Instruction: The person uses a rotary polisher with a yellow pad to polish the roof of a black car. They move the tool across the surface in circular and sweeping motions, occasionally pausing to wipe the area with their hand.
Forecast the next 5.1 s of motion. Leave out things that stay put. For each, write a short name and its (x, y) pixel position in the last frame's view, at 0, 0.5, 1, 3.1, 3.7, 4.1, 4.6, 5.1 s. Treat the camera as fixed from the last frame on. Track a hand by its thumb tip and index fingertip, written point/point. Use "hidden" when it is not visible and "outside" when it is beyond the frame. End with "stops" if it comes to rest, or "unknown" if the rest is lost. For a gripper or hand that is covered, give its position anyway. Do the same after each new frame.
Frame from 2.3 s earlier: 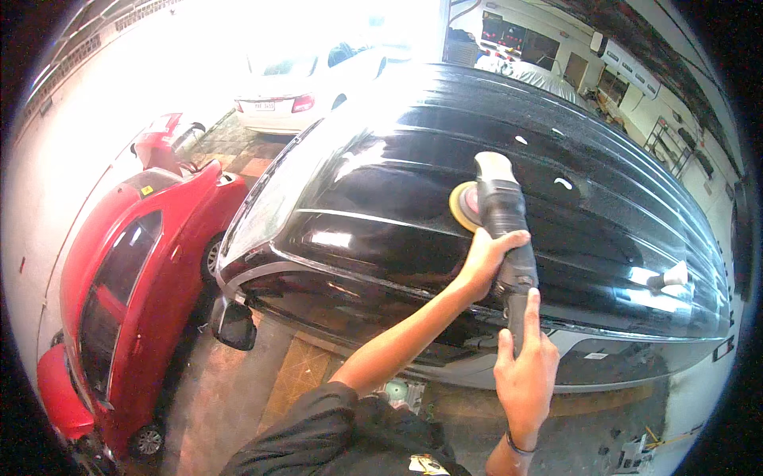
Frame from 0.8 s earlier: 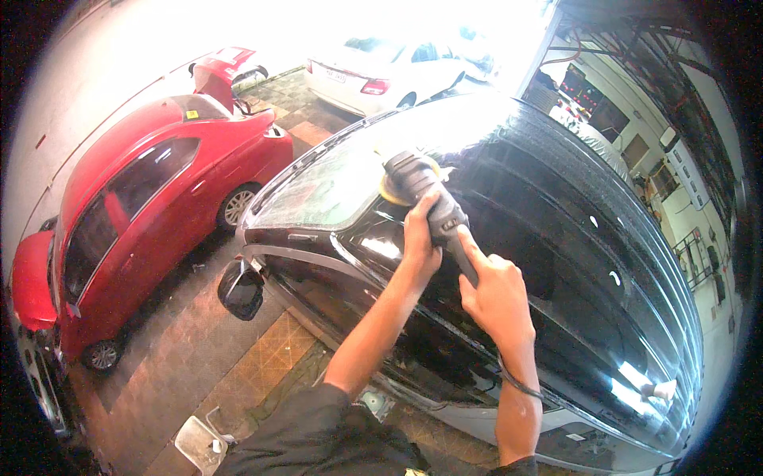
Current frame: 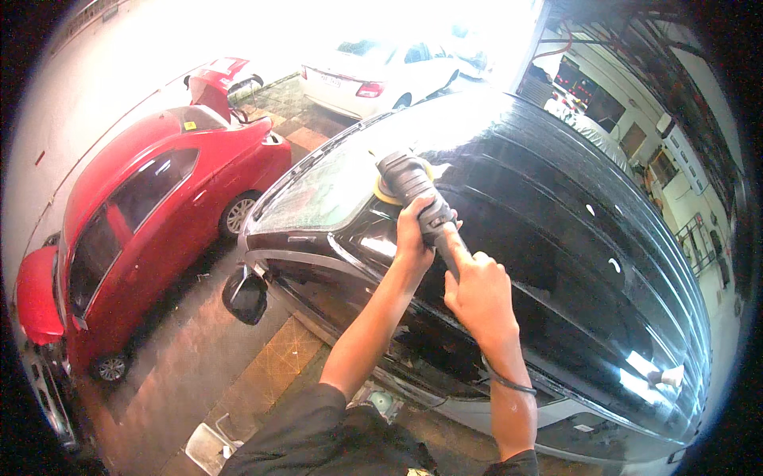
rotary polisher with yellow pad: (423, 201) (498, 267) (590, 330) (567, 292) (548, 281) (589, 308) (538, 261) (459, 211)
left hand: (427, 196)/(436, 198) (513, 297)/(505, 286) (601, 364)/(583, 342) (603, 314)/(577, 297) (583, 305)/(557, 285) (616, 333)/(592, 314) (574, 279)/(548, 267) (487, 215)/(467, 211)
right hand: (453, 274)/(449, 225) (493, 379)/(517, 338) (559, 426)/(594, 397) (600, 374)/(607, 347) (587, 363)/(595, 334) (607, 391)/(617, 370) (584, 342)/(587, 315) (519, 288)/(522, 250)

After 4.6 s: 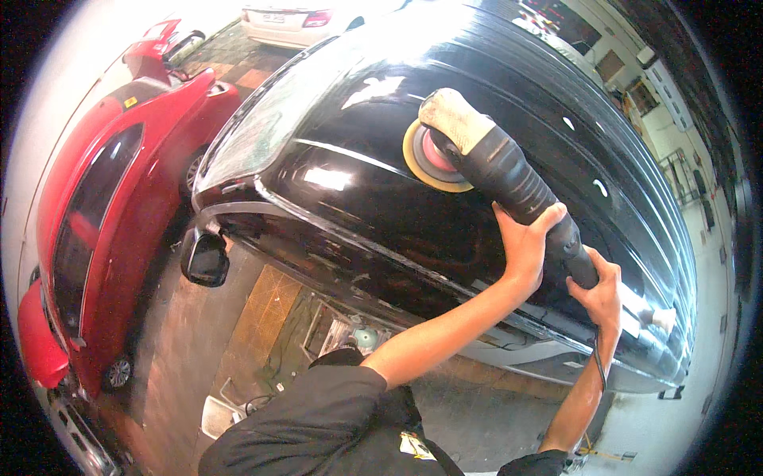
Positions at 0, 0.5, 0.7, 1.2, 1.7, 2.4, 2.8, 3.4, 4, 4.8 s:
rotary polisher with yellow pad: (511, 182) (403, 126) (370, 114) (469, 175) (590, 258) (478, 199) (367, 147) (403, 143) (376, 146) (487, 195)
left hand: (558, 207)/(524, 189) (439, 127)/(415, 125) (391, 108)/(386, 110) (506, 191)/(483, 184) (602, 285)/(567, 237) (472, 198)/(436, 130) (343, 118)/(349, 118) (387, 113)/(359, 84) (358, 118)/(341, 95) (474, 163)/(433, 114)
right hand: (573, 281)/(575, 249) (488, 217)/(489, 169) (444, 201)/(444, 143) (509, 307)/(530, 252) (558, 365)/(588, 336) (452, 339)/(476, 265) (369, 254)/(361, 211) (404, 242)/(398, 204) (387, 239)/(381, 207) (482, 317)/(490, 267)

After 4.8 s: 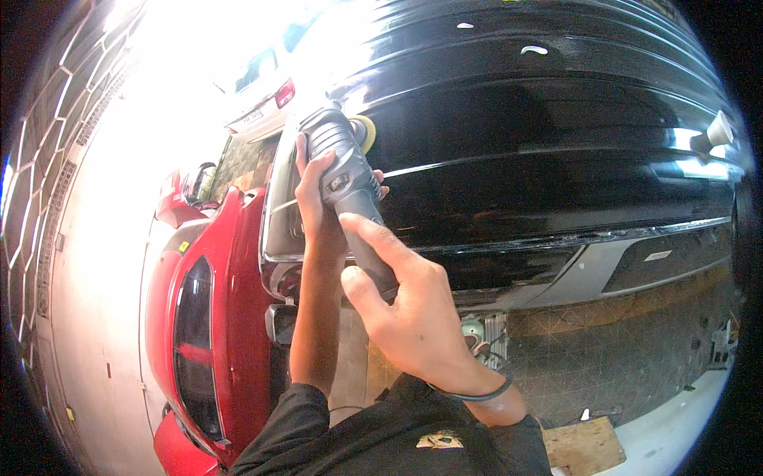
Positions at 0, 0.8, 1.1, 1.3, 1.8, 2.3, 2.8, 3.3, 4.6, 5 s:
rotary polisher with yellow pad: (343, 169) (504, 115) (391, 143) (333, 147) (351, 130) (472, 113) (603, 104) (383, 134) (469, 93) (556, 77)
left hand: (327, 154)/(309, 139) (482, 87)/(462, 70) (366, 111)/(365, 99) (310, 121)/(329, 118) (321, 93)/(367, 106) (413, 73)/(439, 88) (585, 67)/(556, 44) (357, 113)/(356, 101) (455, 59)/(410, 67) (553, 45)/(502, 47)
right hand: (359, 270)/(356, 224) (562, 248)/(539, 203) (401, 221)/(389, 195) (319, 224)/(319, 200) (281, 216)/(305, 185) (445, 211)/(445, 188) (660, 200)/(638, 177) (411, 211)/(403, 198) (584, 116)/(559, 110) (694, 129)/(670, 108)

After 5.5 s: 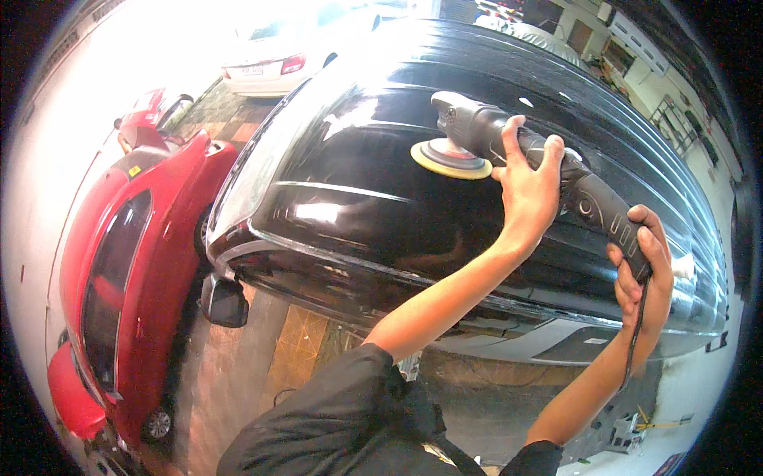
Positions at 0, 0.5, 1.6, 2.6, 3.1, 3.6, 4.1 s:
rotary polisher with yellow pad: (535, 155) (578, 163) (527, 141) (528, 141) (496, 142) (558, 154) (602, 184)
left hand: (558, 141)/(516, 117) (610, 156)/(583, 143) (573, 141)/(536, 122) (579, 144)/(542, 125) (553, 146)/(513, 125) (605, 165)/(572, 139) (646, 198)/(618, 169)
right hand: (652, 228)/(635, 209) (662, 249)/(672, 219) (622, 211)/(626, 184) (626, 219)/(631, 189) (604, 207)/(604, 179) (645, 233)/(648, 206) (676, 275)/(685, 247)

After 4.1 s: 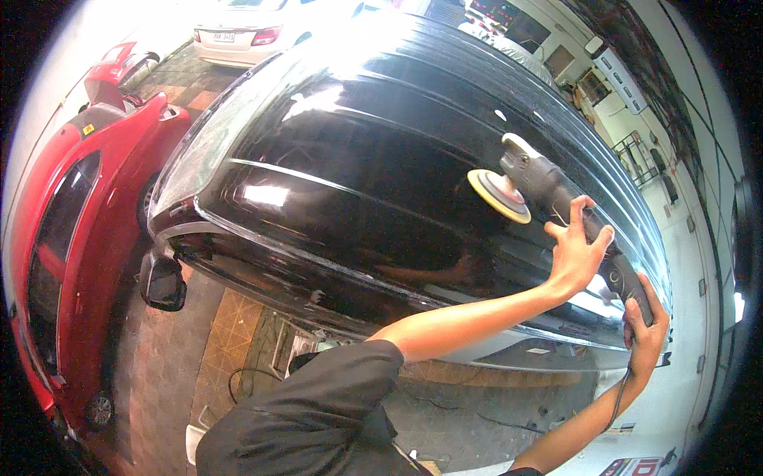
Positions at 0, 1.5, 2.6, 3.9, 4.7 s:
rotary polisher with yellow pad: (565, 208) (569, 296) (567, 278) (536, 192) (473, 155)
left hand: (607, 229)/(584, 198) (390, 169)/(404, 151) (445, 181)/(460, 170) (474, 176)/(501, 126) (387, 142)/(404, 95)
right hand: (627, 302)/(638, 277) (573, 392)/(591, 379) (578, 371)/(594, 361) (589, 268)/(604, 250) (531, 228)/(543, 215)

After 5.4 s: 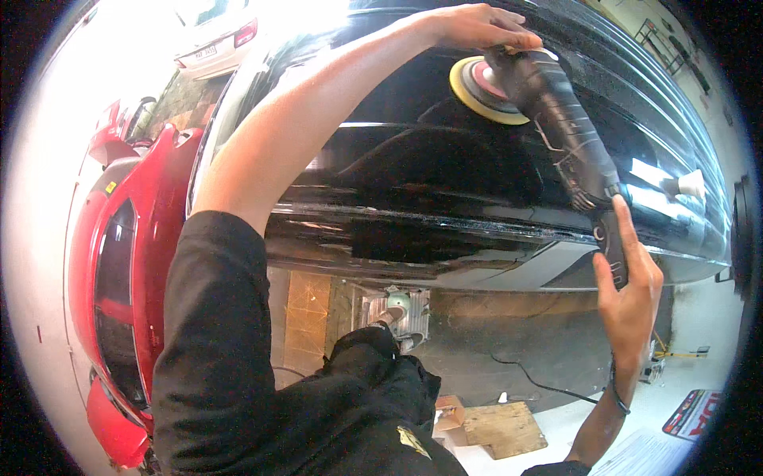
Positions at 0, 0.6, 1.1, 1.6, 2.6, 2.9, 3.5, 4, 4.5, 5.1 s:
rotary polisher with yellow pad: (569, 131) (344, 110) (237, 139) (324, 113) (498, 130) (470, 114) (400, 127) (332, 116) (271, 115) (219, 128)
left hand: (532, 49)/(532, 38) (299, 10)/(309, 5) (204, 64)/(219, 56) (303, 21)/(311, 20) (535, 178)/(529, 144) (522, 158)/(511, 136) (466, 143)/(459, 127) (391, 110)/(391, 98) (309, 97)/(323, 89) (240, 108)/(257, 96)
right hand: (602, 260)/(618, 192) (399, 239)/(380, 151) (269, 242)/(248, 165) (348, 248)/(348, 154) (504, 245)/(516, 176) (500, 236)/(510, 171) (458, 228)/(462, 163) (399, 204)/(395, 141) (339, 176)/(329, 115) (279, 161)/(258, 112)

